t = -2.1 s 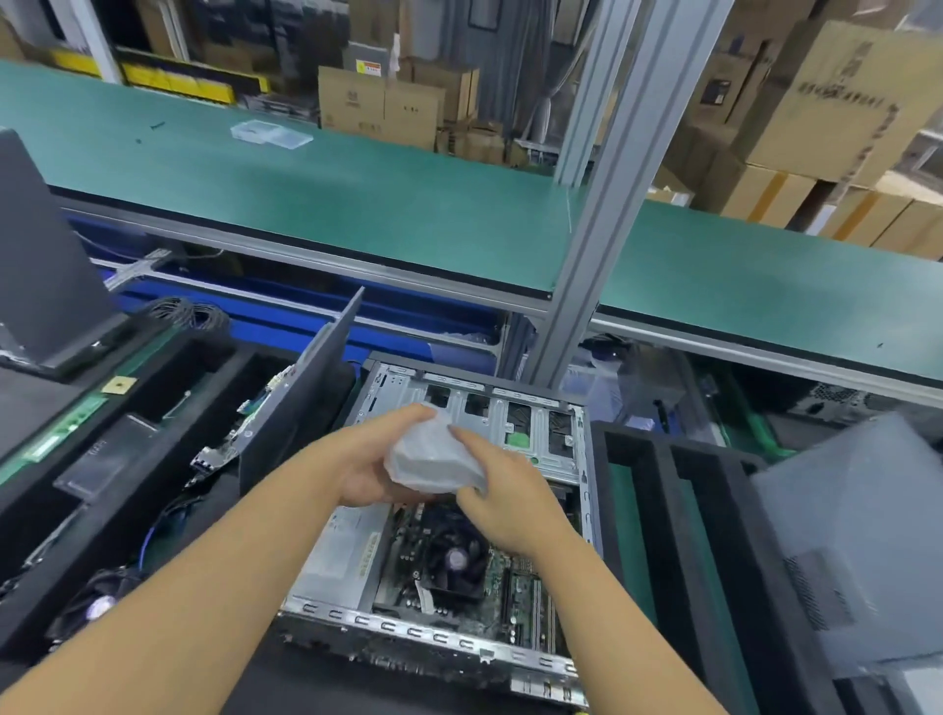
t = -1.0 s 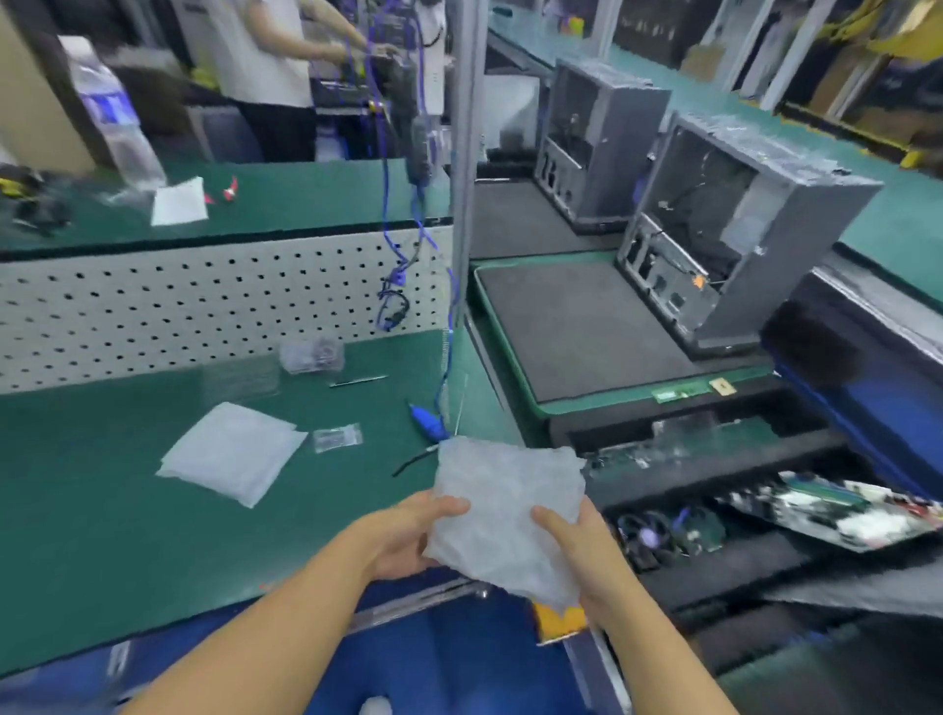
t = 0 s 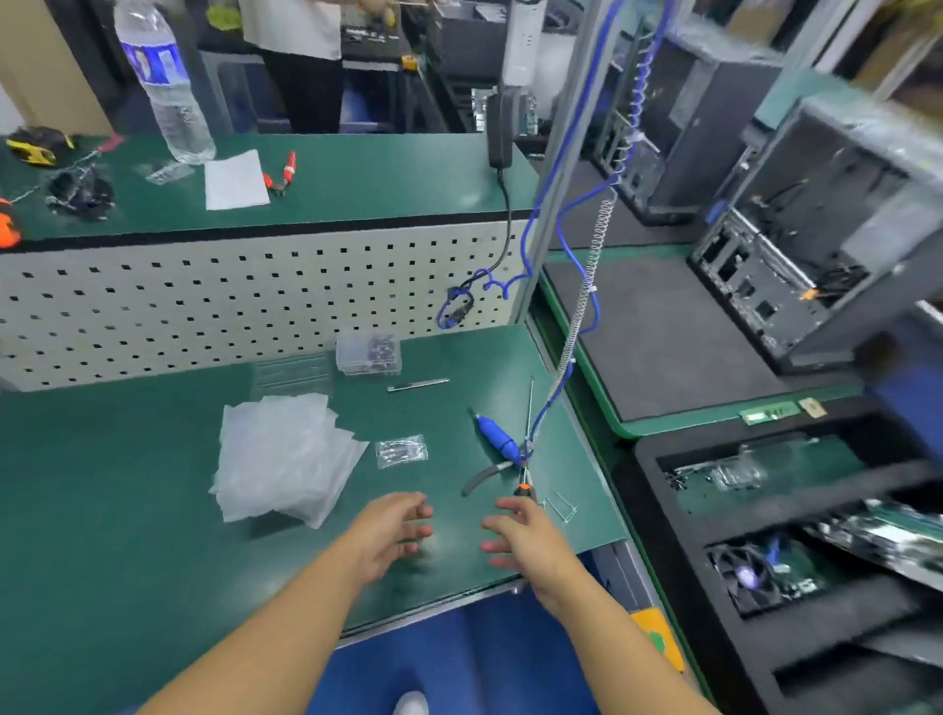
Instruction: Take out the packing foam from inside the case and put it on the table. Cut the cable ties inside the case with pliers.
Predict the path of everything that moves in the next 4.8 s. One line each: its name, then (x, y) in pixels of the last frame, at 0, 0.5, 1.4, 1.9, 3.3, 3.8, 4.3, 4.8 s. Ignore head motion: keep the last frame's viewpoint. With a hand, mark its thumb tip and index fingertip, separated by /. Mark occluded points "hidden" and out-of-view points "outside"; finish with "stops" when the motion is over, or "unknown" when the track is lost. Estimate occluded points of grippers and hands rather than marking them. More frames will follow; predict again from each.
grey-handled cutting pliers: (492, 473) (492, 473) (492, 473) (492, 473) (492, 473) (492, 473) (492, 473) (513, 473)
left hand: (423, 499)/(427, 502) (738, 558)/(739, 558) outside outside outside (744, 549)/(767, 551) (488, 487)/(464, 475) (480, 483)/(475, 483)
right hand: (489, 522)/(492, 508) (779, 617)/(767, 599) outside outside outside (801, 575)/(790, 581) (629, 528)/(622, 532) (600, 523)/(592, 527)

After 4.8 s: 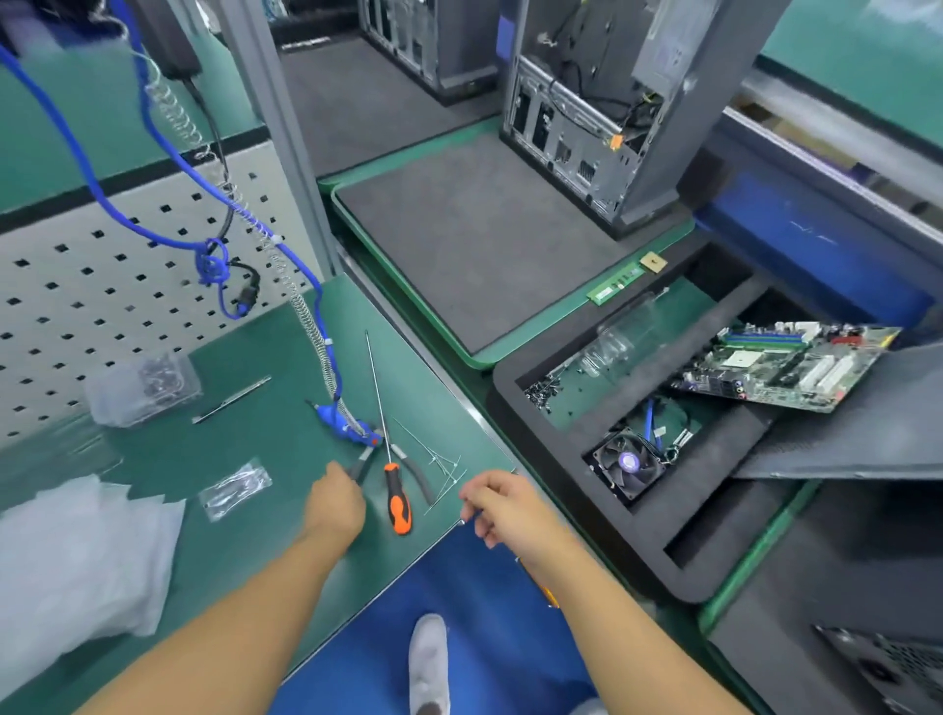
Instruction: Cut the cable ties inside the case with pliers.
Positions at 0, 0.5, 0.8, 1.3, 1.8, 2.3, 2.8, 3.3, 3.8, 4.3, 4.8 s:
grey-handled cutting pliers: (383, 454) (373, 464) (366, 470) (353, 481) (353, 463) (360, 467) (387, 439) (589, 444) outside outside outside
long orange-handled screwdriver: (392, 464) (367, 480) (363, 464) (371, 455) (374, 456) (392, 518) (392, 518) (392, 518) hidden hidden hidden
left hand: (343, 486)/(340, 486) (348, 464)/(352, 475) (349, 469)/(353, 482) (333, 466)/(337, 474) (329, 459)/(343, 461) (325, 457)/(345, 459) (348, 454)/(367, 448) (575, 411)/(580, 434) outside outside outside
right hand: (468, 494)/(461, 501) (371, 559)/(359, 505) (348, 556)/(347, 531) (388, 483)/(391, 438) (393, 455)/(380, 440) (379, 452)/(374, 450) (384, 435)/(399, 439) (577, 425)/(564, 396) outside outside outside

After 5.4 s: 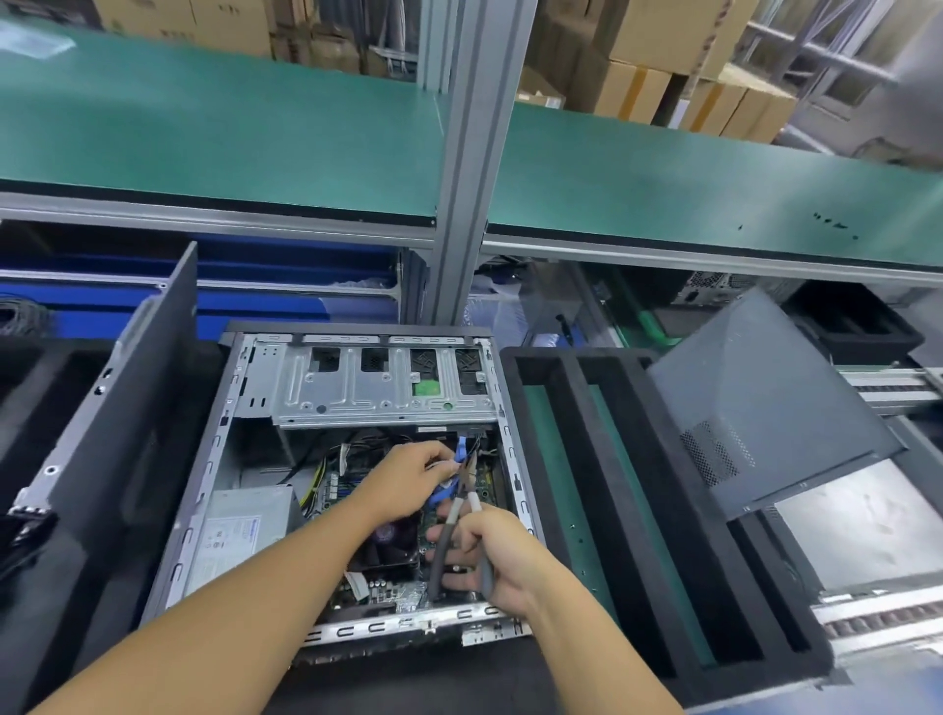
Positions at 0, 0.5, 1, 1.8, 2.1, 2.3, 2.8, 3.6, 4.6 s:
left hand: (453, 462)/(457, 472) (447, 480)/(455, 472) (443, 475)/(454, 467) (444, 465)/(455, 458) (445, 460)/(456, 462) (445, 456)/(453, 465) (447, 457)/(454, 469) (449, 454)/(460, 461) (447, 449)/(455, 466)
right hand: (463, 553)/(433, 521) (454, 553)/(424, 533) (456, 551)/(422, 532) (454, 547)/(419, 530) (457, 545)/(420, 528) (455, 547)/(417, 529) (450, 547)/(427, 532) (444, 535)/(431, 525) (442, 508)/(440, 528)

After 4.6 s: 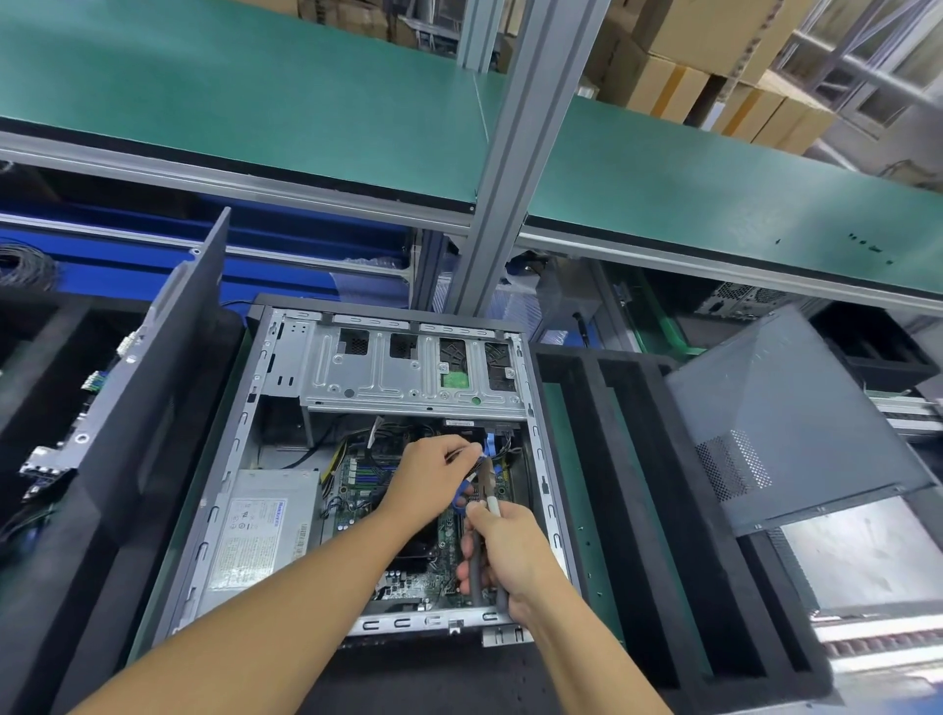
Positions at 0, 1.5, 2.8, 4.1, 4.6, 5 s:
grey-handled cutting pliers: (488, 519) (479, 515) (511, 500) outside hidden hidden
white cable tie: (469, 450) (474, 462) hidden outside outside outside
left hand: (474, 444)/(481, 462) (473, 457)/(480, 479) (417, 428)/(434, 428) outside outside outside
right hand: (468, 505)/(465, 525) (467, 526)/(462, 517) (488, 524)/(471, 469) outside outside outside

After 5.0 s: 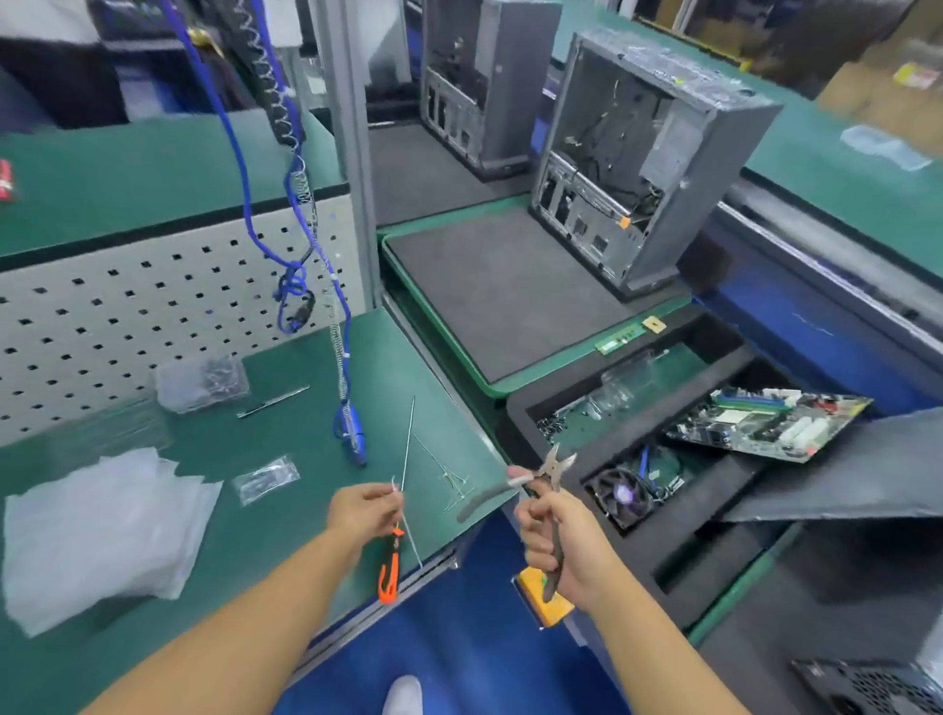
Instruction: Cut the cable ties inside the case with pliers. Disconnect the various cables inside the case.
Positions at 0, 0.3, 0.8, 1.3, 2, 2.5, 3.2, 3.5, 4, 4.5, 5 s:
grey-handled cutting pliers: (533, 494) (514, 485) (410, 469) (367, 485) (388, 485) hidden hidden hidden hidden hidden hidden
white cable tie: (408, 528) (431, 486) (431, 486) (431, 486) (431, 486) hidden hidden hidden hidden hidden hidden
left hand: (403, 503)/(400, 497) (416, 468)/(420, 462) (429, 518)/(438, 485) (347, 509)/(352, 499) (544, 468)/(537, 483) (904, 559)/(892, 577) outside outside outside outside outside
right hand: (529, 514)/(505, 475) (509, 513)/(489, 476) (407, 468)/(400, 476) (440, 501)/(431, 509) (555, 527)/(545, 532) (877, 597)/(857, 595) outside outside outside outside outside

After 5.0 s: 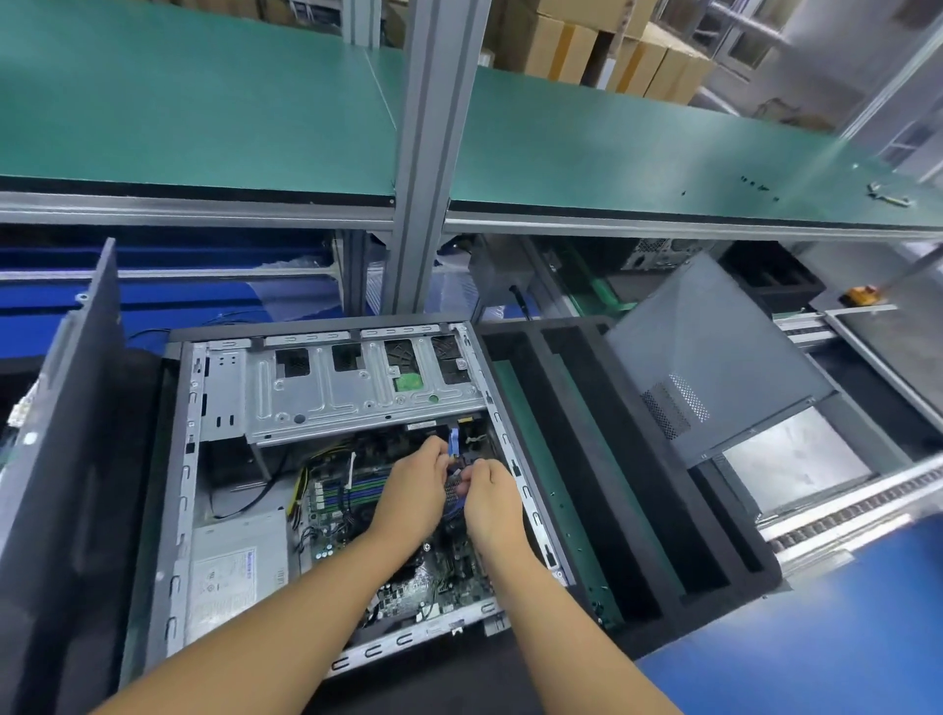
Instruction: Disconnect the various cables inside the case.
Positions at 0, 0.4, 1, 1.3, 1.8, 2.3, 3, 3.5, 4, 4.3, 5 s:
blue SATA cable: (455, 460) (469, 466) (475, 438) (483, 464) (442, 533) (445, 531) (448, 529) (479, 489) stops
black power cable: hidden hidden (415, 482) (427, 466) (421, 475) (420, 501) (409, 450) (412, 450) (414, 449) (412, 458) (405, 457)
left hand: (439, 453)/(445, 465) (458, 464)/(471, 473) (423, 491)/(418, 488) (392, 464)/(404, 467) (427, 523)/(447, 521) (427, 526)/(410, 540) (372, 457)/(368, 465) (366, 444)/(372, 444) (367, 463)/(374, 466) (372, 458)/(369, 458) (435, 455)/(412, 470)
right hand: (478, 465)/(458, 476) (468, 466)/(461, 473) (497, 386)/(480, 411) (481, 418)/(473, 437) (406, 460)/(400, 499) (370, 476)/(394, 486) (417, 463)/(416, 475) (408, 457)/(409, 473) (410, 453)/(409, 470) (409, 469)/(412, 483) (395, 468)/(395, 470)

